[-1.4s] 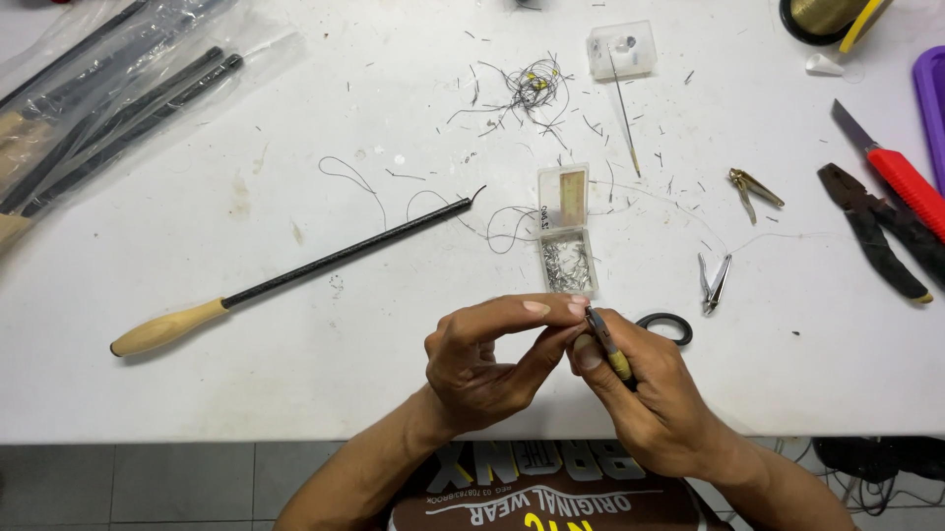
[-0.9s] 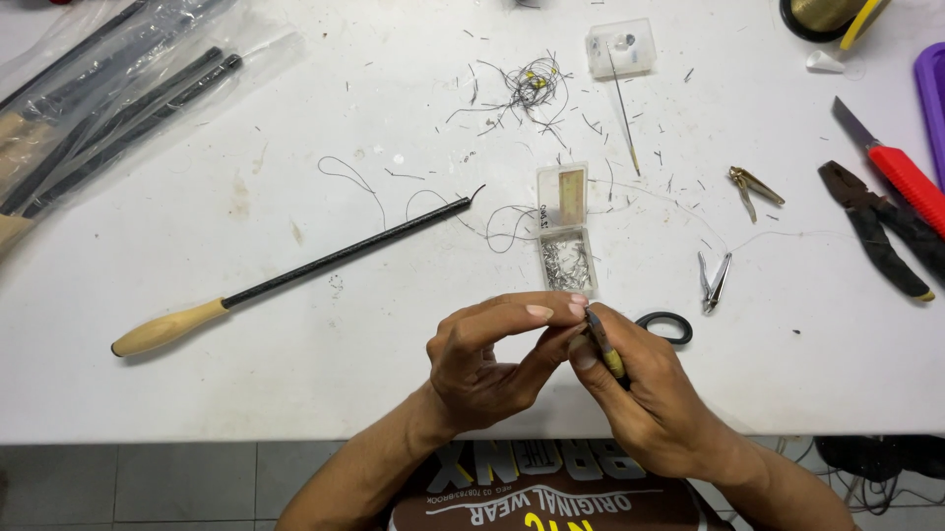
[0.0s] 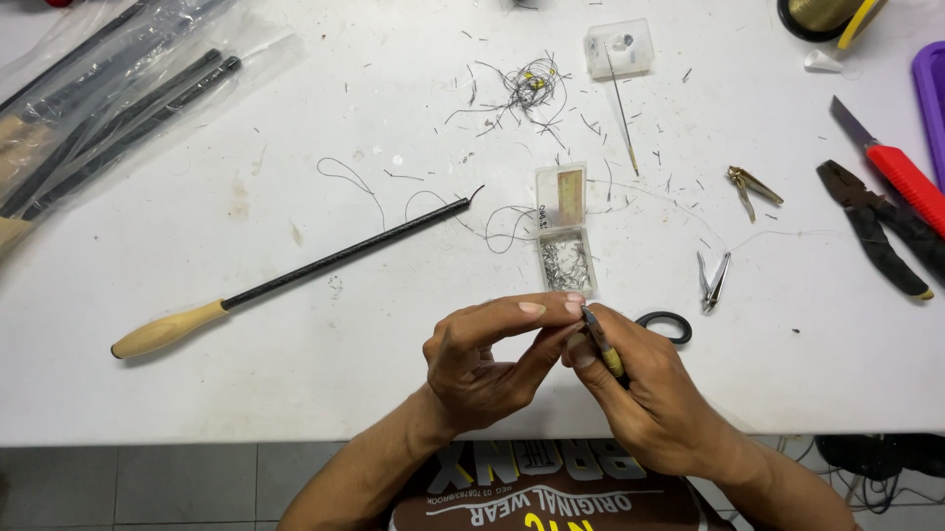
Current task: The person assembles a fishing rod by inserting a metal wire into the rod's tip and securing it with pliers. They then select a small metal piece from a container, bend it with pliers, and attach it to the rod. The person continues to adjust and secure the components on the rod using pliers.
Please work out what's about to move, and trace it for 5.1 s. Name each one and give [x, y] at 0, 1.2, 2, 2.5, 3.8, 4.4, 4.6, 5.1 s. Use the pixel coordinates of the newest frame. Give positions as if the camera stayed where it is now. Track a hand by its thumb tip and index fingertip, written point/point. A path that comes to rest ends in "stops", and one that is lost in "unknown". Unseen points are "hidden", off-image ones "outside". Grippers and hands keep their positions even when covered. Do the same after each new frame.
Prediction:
small pliers with yellow and black handles: [607, 348] [583, 354] [583, 309] [589, 299] [634, 307] [656, 300] [655, 304] [602, 312]
left hand: [573, 334]/[532, 311] [571, 309]/[571, 311] [581, 263]/[576, 265] [587, 260]/[576, 264] [490, 157]/[494, 158] [468, 122]/[476, 142] [468, 146]/[490, 176] [496, 201]/[519, 233]
right hand: [575, 345]/[560, 354] [548, 360]/[570, 388] [546, 301]/[569, 331] [556, 293]/[575, 321] [600, 314]/[618, 338] [622, 308]/[637, 333] [630, 304]/[630, 339] [587, 314]/[571, 354]

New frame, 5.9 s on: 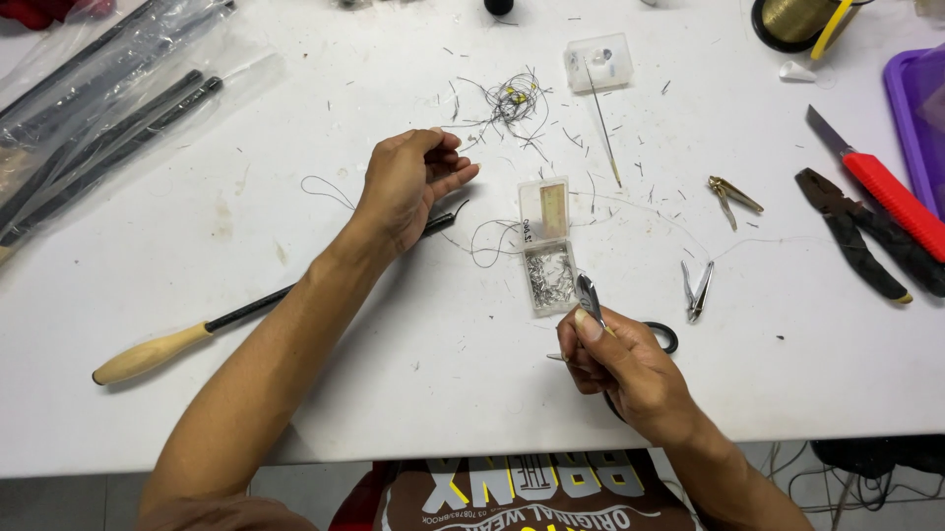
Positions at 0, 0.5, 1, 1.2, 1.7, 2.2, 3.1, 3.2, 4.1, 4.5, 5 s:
small pliers with yellow and black handles: [595, 314] [601, 313] [581, 328] [576, 329] [575, 329] [605, 297] [739, 75] [737, 55] [713, 34] stops
left hand: [439, 134]/[454, 150] [458, 142]/[444, 134] [534, 297]/[531, 275] [542, 305]/[537, 287] [541, 303]/[541, 302] [535, 302]/[525, 284] [491, 292]/[485, 278] [487, 295]/[487, 282] [420, 230]/[416, 222] [410, 225]/[402, 212] [409, 248]/[394, 217]
right hand: [584, 320]/[569, 358] [589, 318]/[576, 359] [570, 333]/[562, 365] [562, 333]/[554, 363] [564, 331]/[544, 362] [597, 304]/[570, 332] [722, 76]/[734, 89] [723, 61]/[746, 50] [635, 143]/[644, 129] [550, 199]/[537, 149] [553, 331]/[549, 298]

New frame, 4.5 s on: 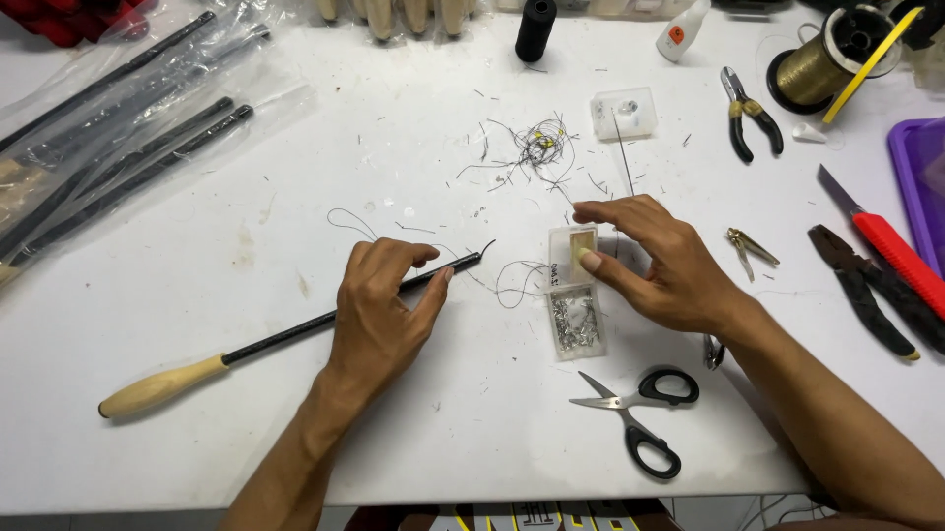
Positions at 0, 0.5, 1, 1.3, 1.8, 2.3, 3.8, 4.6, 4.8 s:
black fishing rod with wooden handle: [301, 330] [301, 330] [300, 328] [301, 332] [304, 323] [320, 331] [469, 527] [501, 479] [492, 465]
small clear hinged box with orange label: [574, 298] [575, 319] [572, 319] [579, 328] [715, 133] [707, 119] stops
left hand: [442, 270]/[434, 256] [436, 289]/[423, 258] [429, 290]/[428, 268] [422, 288]/[430, 270] [421, 270]/[433, 249] [436, 275]/[451, 255] [531, 428]/[538, 392] [549, 424]/[558, 376] [533, 412]/[537, 367]
right hand: [587, 254]/[575, 203] [582, 383]/[577, 349] [578, 376]/[573, 338] [581, 364]/[569, 298] [708, 165]/[711, 93] [646, 214]/[646, 165] [561, 361]/[538, 357] [601, 335]/[587, 313] [601, 303]/[589, 285]

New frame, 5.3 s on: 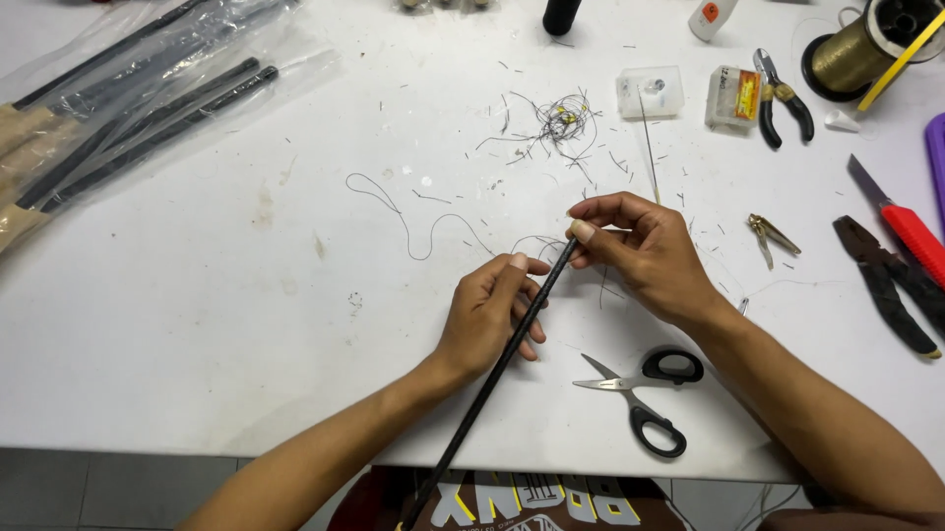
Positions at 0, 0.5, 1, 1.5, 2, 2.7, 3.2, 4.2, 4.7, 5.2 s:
black fishing rod with wooden handle: [475, 409] [494, 404] [494, 420] [501, 405] [500, 406] [506, 392] [505, 393] [505, 395] [508, 390] [512, 384]
left hand: [519, 256]/[549, 272] [553, 284]/[574, 304] [549, 310]/[562, 330] [548, 313]/[569, 322] [541, 310]/[564, 316] [543, 313]/[567, 303] stops
right hand: [579, 230]/[571, 212] [600, 219]/[590, 204] [597, 237]/[589, 210] [592, 231]/[591, 235] [580, 245]/[576, 256] [597, 224]/[585, 239] [587, 233]/[570, 252] [588, 234]/[576, 257] [588, 239]/[584, 252] [580, 249]/[578, 261]

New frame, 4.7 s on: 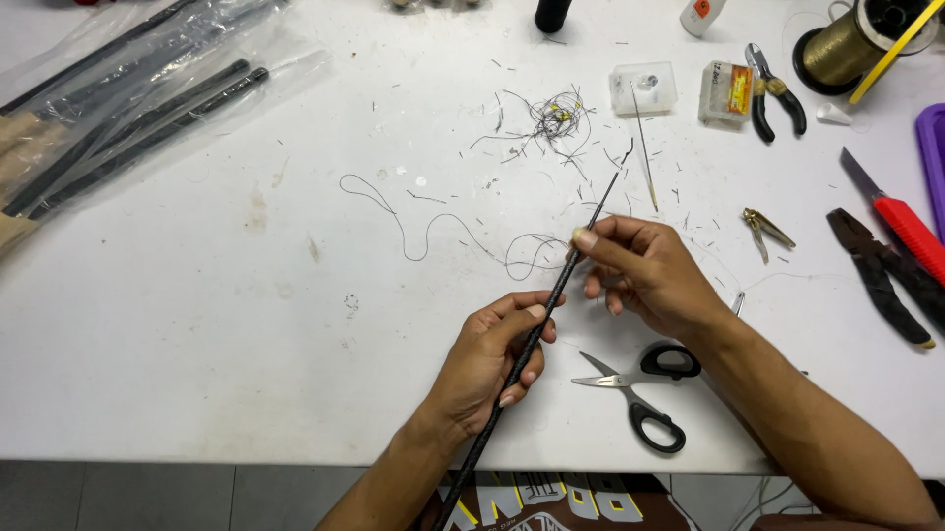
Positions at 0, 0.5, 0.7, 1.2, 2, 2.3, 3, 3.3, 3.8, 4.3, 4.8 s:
black fishing rod with wooden handle: [506, 389] [510, 383] [509, 384] [509, 384] [516, 377] [517, 378] [513, 381] [511, 384] [503, 388] [488, 369] [456, 357]
left hand: [539, 310]/[559, 301] [539, 312]/[560, 303] [538, 312]/[558, 303] [538, 314]/[557, 303] [540, 318]/[558, 309] [540, 318]/[560, 309] [538, 318]/[556, 309] [531, 307]/[554, 303] [537, 310]/[548, 324] [511, 297]/[524, 312] [476, 275]/[488, 283]
right hand: [584, 236]/[579, 250] [575, 246]/[574, 258] [603, 207]/[575, 241] [586, 238]/[582, 250] [582, 260]/[580, 272] [606, 207]/[597, 222] [594, 227]/[583, 243] [591, 233]/[581, 249] [559, 277]/[548, 290] [678, 241]/[650, 241] [717, 318]/[734, 320]

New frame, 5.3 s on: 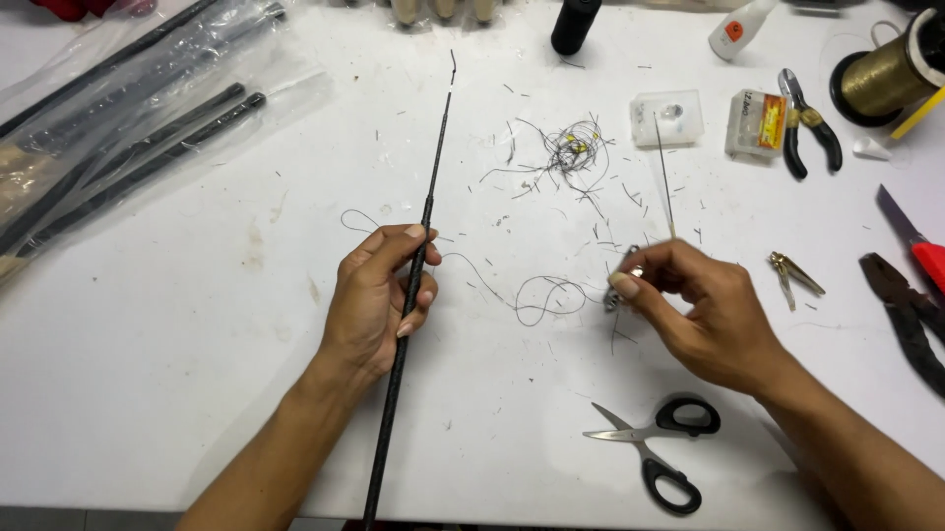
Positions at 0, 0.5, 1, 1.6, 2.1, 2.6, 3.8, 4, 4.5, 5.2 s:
black fishing rod with wooden handle: [402, 344] [421, 321] [414, 319] [412, 319] [414, 319] [426, 306] [429, 306] [433, 304] [500, 321] [504, 314]
silver nail clipper: [623, 280] [518, 190] [514, 193] [516, 196] [519, 193] [531, 186] [740, 77] [739, 73] [740, 83] [742, 81]
left hand: [419, 232]/[430, 239] [440, 220]/[451, 226] [432, 220]/[444, 229] [428, 224]/[441, 232] [431, 223]/[444, 231] [447, 227]/[460, 236] [445, 230]/[458, 240] [447, 229]/[459, 240] [528, 238]/[536, 252] [530, 244]/[538, 254]
right hand: [620, 282]/[623, 281] [534, 222]/[540, 191] [534, 233]/[537, 200] [538, 229]/[539, 204] [539, 227]/[543, 204] [540, 230]/[543, 203] [720, 115]/[747, 103] [718, 113]/[746, 103] [710, 117]/[736, 104] [709, 119]/[732, 105]

